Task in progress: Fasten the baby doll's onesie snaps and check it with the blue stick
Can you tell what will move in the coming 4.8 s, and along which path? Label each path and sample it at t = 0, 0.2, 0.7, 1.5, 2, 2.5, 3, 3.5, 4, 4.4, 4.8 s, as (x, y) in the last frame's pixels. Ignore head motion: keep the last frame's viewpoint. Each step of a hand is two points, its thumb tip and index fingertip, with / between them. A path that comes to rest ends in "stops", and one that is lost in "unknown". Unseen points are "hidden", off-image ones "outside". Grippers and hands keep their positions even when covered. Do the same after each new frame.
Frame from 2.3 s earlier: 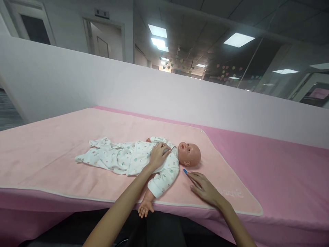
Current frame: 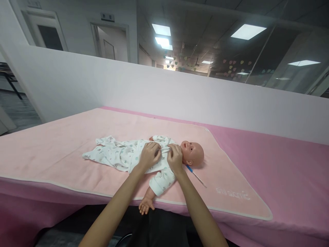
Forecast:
left hand: (159, 151)/(161, 151) (160, 150)/(161, 150) (161, 150)/(163, 149) (162, 150)/(163, 150) (162, 150)/(163, 150) (160, 150)/(163, 146) (161, 150)/(163, 149) (153, 152)/(155, 151) (150, 152)/(150, 150) stops
right hand: (172, 151)/(166, 147) (164, 152)/(162, 150) stops

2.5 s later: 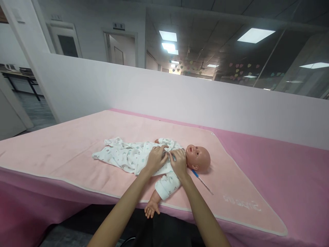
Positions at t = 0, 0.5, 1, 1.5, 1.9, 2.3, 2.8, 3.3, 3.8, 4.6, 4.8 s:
thin stick with blue cap: (202, 181) (202, 181) (202, 181) (202, 181) (202, 181) (202, 181) (202, 181) (202, 181) (202, 181) (208, 171) (198, 158)
left hand: (166, 153)/(169, 149) (167, 153)/(169, 152) (159, 155)/(162, 154) (156, 154)/(157, 153) (157, 154)/(157, 155) (157, 154)/(157, 155) (154, 155)/(156, 153) (153, 155)/(155, 154) (144, 150)/(146, 148) (180, 157)/(180, 154) (178, 145)/(176, 148)

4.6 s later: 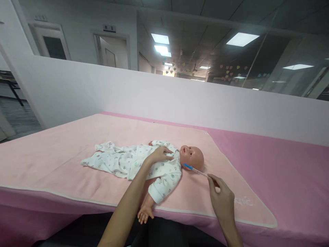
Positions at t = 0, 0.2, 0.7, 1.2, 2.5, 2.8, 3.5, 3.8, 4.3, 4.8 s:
thin stick with blue cap: (199, 172) (189, 159) hidden hidden hidden hidden hidden hidden hidden hidden
left hand: (174, 159)/(174, 155) (171, 147)/(170, 150) (162, 139)/(164, 137) (162, 141)/(166, 140) (160, 149)/(165, 142) stops
right hand: (211, 179)/(208, 178) (197, 161)/(194, 160) (173, 146)/(171, 144) (172, 147)/(170, 145) (198, 148)/(192, 151) (202, 147)/(200, 147) (198, 147)/(192, 150) (198, 147)/(190, 151) (198, 147)/(188, 151) (201, 147)/(196, 148)

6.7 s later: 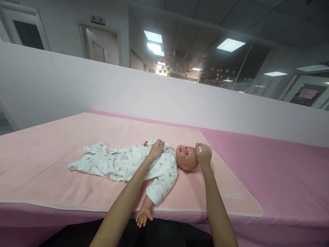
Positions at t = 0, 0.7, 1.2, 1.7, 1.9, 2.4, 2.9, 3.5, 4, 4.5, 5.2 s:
thin stick with blue cap: hidden (180, 143) (199, 183) stops
left hand: (164, 142)/(165, 144) (165, 142)/(168, 145) (168, 145)/(169, 145) (167, 148)/(170, 147) (168, 149)/(171, 147) (170, 152)/(173, 151) (169, 152)/(171, 152) (170, 151)/(171, 152) (171, 154)/(172, 151) stops
right hand: (197, 146)/(194, 146) (192, 143)/(190, 144) (208, 184)/(208, 187) (169, 157)/(167, 153) (172, 156)/(167, 152) (172, 154)/(169, 151) (171, 155)/(169, 150) (171, 155)/(170, 151) (173, 154)/(170, 152) stops

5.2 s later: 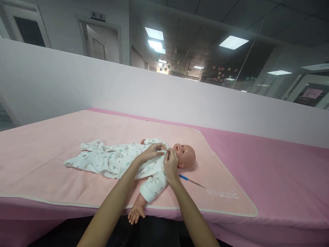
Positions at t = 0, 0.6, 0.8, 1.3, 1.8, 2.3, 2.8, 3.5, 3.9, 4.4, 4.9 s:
left hand: (165, 153)/(167, 149) (162, 149)/(164, 147) (157, 146)/(158, 150) (154, 155)/(158, 152) (155, 155)/(156, 153) (152, 155)/(158, 148) (153, 154)/(156, 150) (153, 156)/(153, 153) (141, 158)/(142, 157) stops
right hand: (169, 152)/(165, 151) (166, 153)/(164, 149) (167, 154)/(164, 149) (158, 155)/(156, 152) (160, 153)/(158, 154) (160, 152)/(158, 154) (160, 152)/(157, 154) (162, 153)/(158, 152) (146, 156)/(143, 157) stops

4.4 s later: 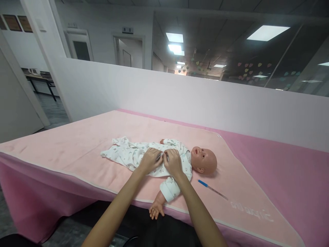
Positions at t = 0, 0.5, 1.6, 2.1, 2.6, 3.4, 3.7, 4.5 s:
left hand: (162, 156)/(162, 158) (163, 155)/(162, 156) (159, 156)/(162, 154) (159, 155)/(161, 156) (161, 154)/(161, 154) (159, 155)/(157, 157) (156, 153)/(156, 155) (180, 152)/(181, 151)
right hand: (166, 154)/(164, 156) (166, 154)/(163, 155) (164, 154)/(163, 155) (164, 153)/(163, 155) (165, 154)/(164, 155) (170, 151)/(169, 154) (170, 151)/(169, 154) (222, 193)/(223, 189)

